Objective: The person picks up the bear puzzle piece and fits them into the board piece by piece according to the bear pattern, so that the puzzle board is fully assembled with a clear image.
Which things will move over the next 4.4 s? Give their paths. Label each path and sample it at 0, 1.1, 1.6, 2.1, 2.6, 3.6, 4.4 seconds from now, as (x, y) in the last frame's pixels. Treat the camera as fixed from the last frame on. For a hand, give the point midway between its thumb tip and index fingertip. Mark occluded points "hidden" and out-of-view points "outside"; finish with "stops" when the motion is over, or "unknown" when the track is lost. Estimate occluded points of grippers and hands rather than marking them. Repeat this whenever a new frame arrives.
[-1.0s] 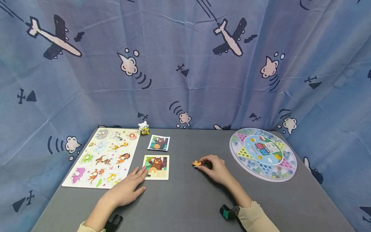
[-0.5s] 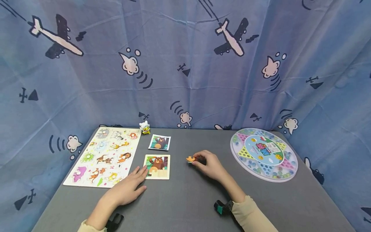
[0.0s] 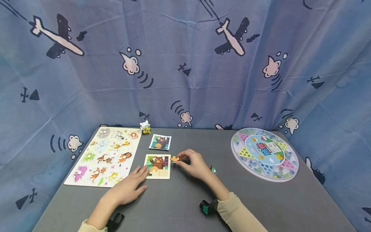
orange and brown jigsaw piece: (175, 159) (156, 170) stops
right hand: (183, 160) (165, 171) (164, 171) (164, 171) (164, 172) (175, 164) (218, 162)

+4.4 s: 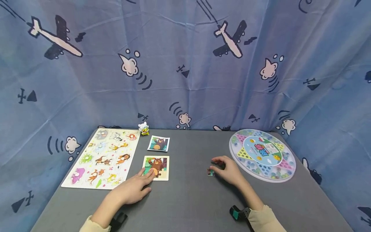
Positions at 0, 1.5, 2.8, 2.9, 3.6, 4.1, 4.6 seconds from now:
green and brown jigsaw piece: (211, 172) (211, 171) (211, 168) (210, 166) (186, 159) (165, 171) (164, 173)
right hand: (217, 163) (219, 172) (219, 168) (218, 166) (193, 160) (173, 170) (170, 173)

